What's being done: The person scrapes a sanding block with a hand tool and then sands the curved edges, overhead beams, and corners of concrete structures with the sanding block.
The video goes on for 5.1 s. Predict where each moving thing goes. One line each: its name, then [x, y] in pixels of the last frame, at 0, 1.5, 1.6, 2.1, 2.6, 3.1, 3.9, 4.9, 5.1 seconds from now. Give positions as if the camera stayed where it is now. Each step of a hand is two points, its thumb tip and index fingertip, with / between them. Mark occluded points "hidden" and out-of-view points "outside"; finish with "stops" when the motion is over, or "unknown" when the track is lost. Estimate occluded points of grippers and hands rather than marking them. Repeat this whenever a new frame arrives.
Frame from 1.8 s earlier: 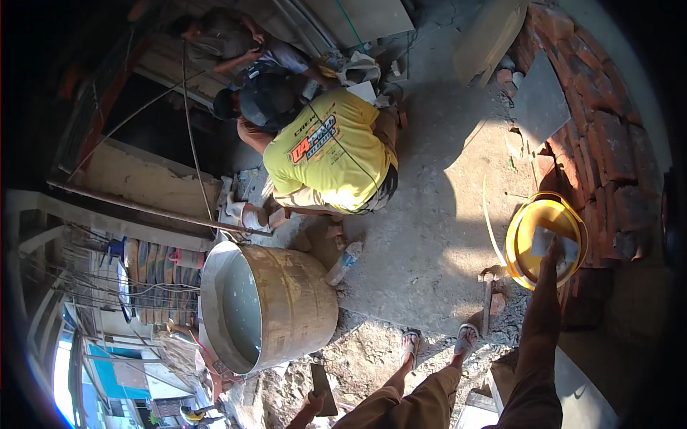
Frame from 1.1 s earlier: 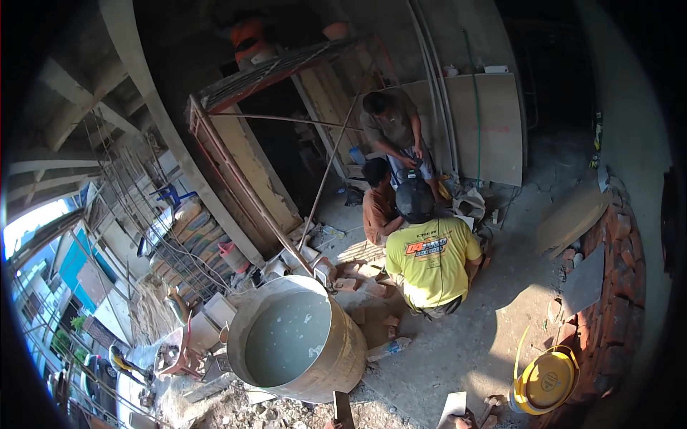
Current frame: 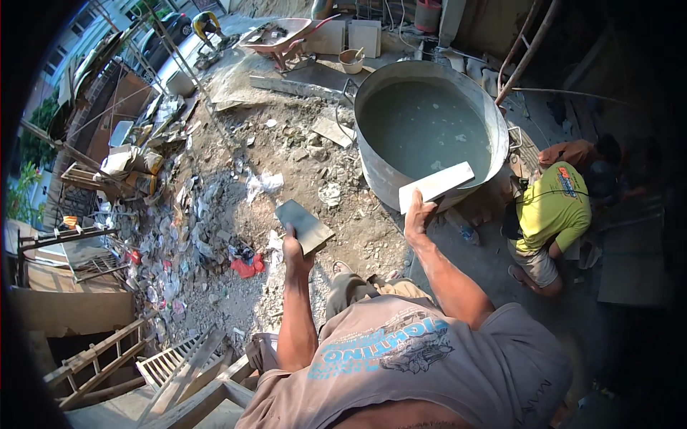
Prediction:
pale rectangular hand float (sanding block): [436, 186] [275, 119] [289, 114] [344, 106] [391, 74] [390, 94] [387, 106] hidden hidden
dark gray sandpaper sheet: [304, 226] [216, 160] [215, 160] [218, 99] [275, 69] [311, 35] [364, 8] [400, 15] [421, 18]
left hand: [288, 222]/[304, 214] [207, 157]/[217, 154] [207, 155]/[216, 153] [212, 92]/[218, 100] [273, 63]/[278, 67] [326, 31]/[330, 35] [364, 1]/[368, 9] [400, 10]/[401, 17] [422, 14]/[421, 20]
right hand: [401, 197]/[403, 196] [271, 127]/[282, 129] [287, 121]/[299, 123] [335, 104]/[341, 113] [379, 69]/[387, 78] [378, 94]/[391, 102] [373, 102]/[379, 112] [376, 116]/[381, 123] [402, 106]/[406, 112]

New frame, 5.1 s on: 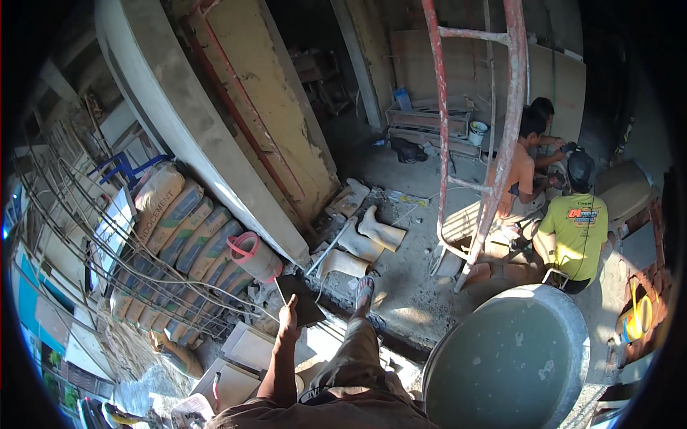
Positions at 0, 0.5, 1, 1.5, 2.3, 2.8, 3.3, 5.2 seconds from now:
pale rectangular hand float (sanding block): hidden hidden [432, 225] [449, 196] [408, 118] [392, 100] [377, 85] [333, 86]
dark gray sandpaper sheet: [299, 300] [329, 212] [320, 134] [355, 109] [376, 94] [386, 88] [366, 82] [337, 90]
left hand: [295, 296]/[300, 300] [325, 209]/[329, 208] [315, 131]/[324, 135] [345, 108]/[354, 106] unknown
right hand: [417, 379]/[423, 375] [423, 303]/[427, 303] [422, 236]/[429, 238] [444, 201]/[450, 206] [404, 122]/[408, 124] [393, 98]/[395, 99] [378, 88]/[381, 85] outside

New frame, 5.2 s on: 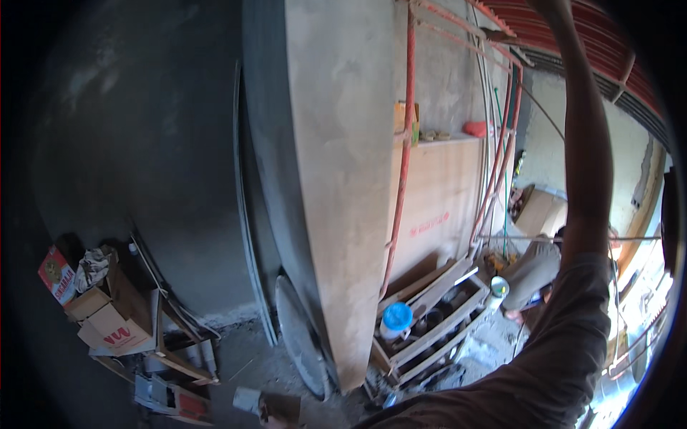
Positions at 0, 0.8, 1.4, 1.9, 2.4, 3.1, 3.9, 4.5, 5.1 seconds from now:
pale rectangular hand float (sanding block): [253, 402] [362, 367] [369, 60] [365, 218] [385, 366] [403, 291] [423, 120] [387, 119] [357, 70]
dark gray sandpaper sheet: [281, 409] [355, 367] [356, 285] [356, 216] hidden hidden [412, 118] hidden hidden
left hand: [270, 394]/[267, 387] [349, 377]/[330, 334] [238, 367]/[246, 361] [213, 345]/[219, 343] [303, 356]/[313, 357] [340, 336]/[356, 322] [307, 234]/[296, 207] [303, 239]/[298, 209] [307, 251]/[293, 212]
right hand: outside [369, 383]/[352, 361] [388, 29]/[404, 19] [370, 227]/[401, 204] [406, 406]/[416, 401] [411, 392]/[423, 387] [430, 113]/[443, 113] [392, 109]/[410, 106] [364, 100]/[383, 99]

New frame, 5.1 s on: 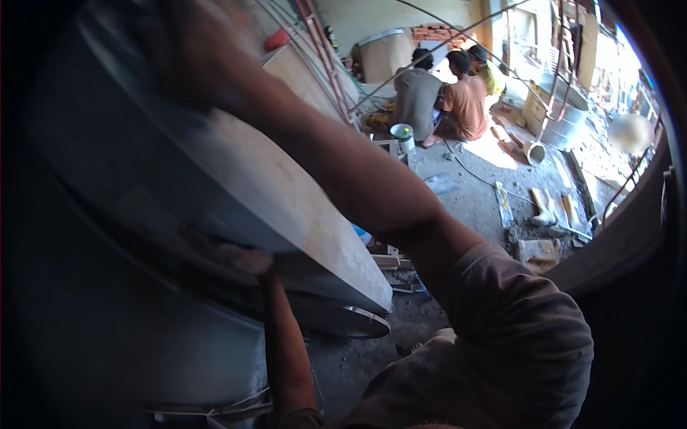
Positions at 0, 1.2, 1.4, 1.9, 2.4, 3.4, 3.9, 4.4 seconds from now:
pale rectangular hand float (sanding block): [145, 48] [328, 225] [181, 51] [214, 117] [311, 219] [344, 255] [402, 280] [443, 238]
left hand: [246, 247]/[200, 232] [226, 241]/[198, 223] [229, 238]/[197, 218] [229, 248]/[195, 226] [225, 239]/[190, 226] [232, 227]/[200, 219] [220, 237]/[195, 226] [423, 239]/[413, 225]
right hand: [171, 66]/[187, 53] [324, 216]/[324, 197] [195, 31]/[209, 24] [205, 90]/[215, 73] [311, 215]/[311, 197] [343, 252]/[342, 235] [404, 274]/[405, 273] [442, 244]/[442, 234]

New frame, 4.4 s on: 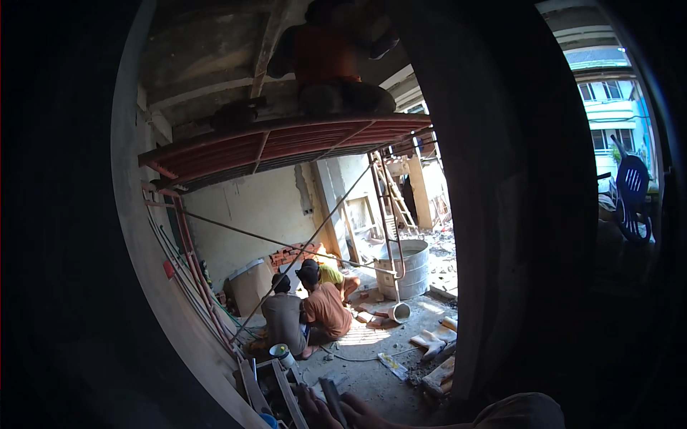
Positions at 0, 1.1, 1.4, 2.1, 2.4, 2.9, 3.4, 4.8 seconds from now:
pale rectangular hand float (sanding block): [333, 401] [391, 367] [357, 371] [231, 397] [164, 319] [154, 318] [155, 320] [211, 388]
dark gray sandpaper sheet: hidden [387, 367] [356, 371] [226, 399] hidden hidden hidden [206, 391]
left hand: [317, 408]/[303, 400] outside/[397, 419] outside [152, 396]/[127, 375] [154, 396]/[128, 375] [155, 399]/[127, 377] [158, 398]/[134, 378] [157, 395]/[130, 374]
right hand: [333, 404]/[331, 399] [395, 368]/[391, 368] [367, 376]/[351, 371] [236, 400]/[233, 388] [179, 319]/[182, 313] [170, 329]/[179, 321] [173, 337]/[184, 329] [232, 392]/[227, 377]

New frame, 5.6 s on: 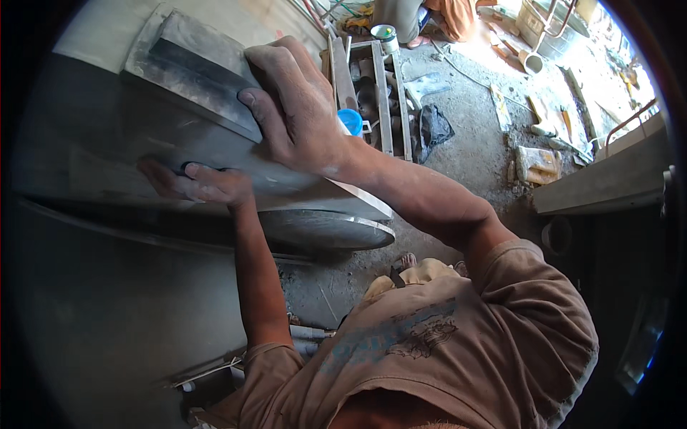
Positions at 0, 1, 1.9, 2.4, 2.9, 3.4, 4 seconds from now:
pale rectangular hand float (sanding block): [204, 80] [278, 79] [358, 155] [373, 165] [359, 161] [294, 145] [90, 24]
dark gray sandpaper sheet: [193, 94] hidden hidden [368, 166] [354, 162] hidden hidden
left hand: [188, 171]/[150, 160] [200, 158]/[158, 148] [187, 162]/[140, 157] [203, 156]/[149, 147] [210, 155]/[167, 149] [206, 153]/[161, 157] [197, 177]/[154, 164]
right hand: [270, 105]/[268, 76] [292, 87]/[289, 61] [358, 156]/[357, 139] [366, 166]/[367, 155] [359, 158]/[360, 147] [323, 153]/[328, 133] [126, 16]/outside

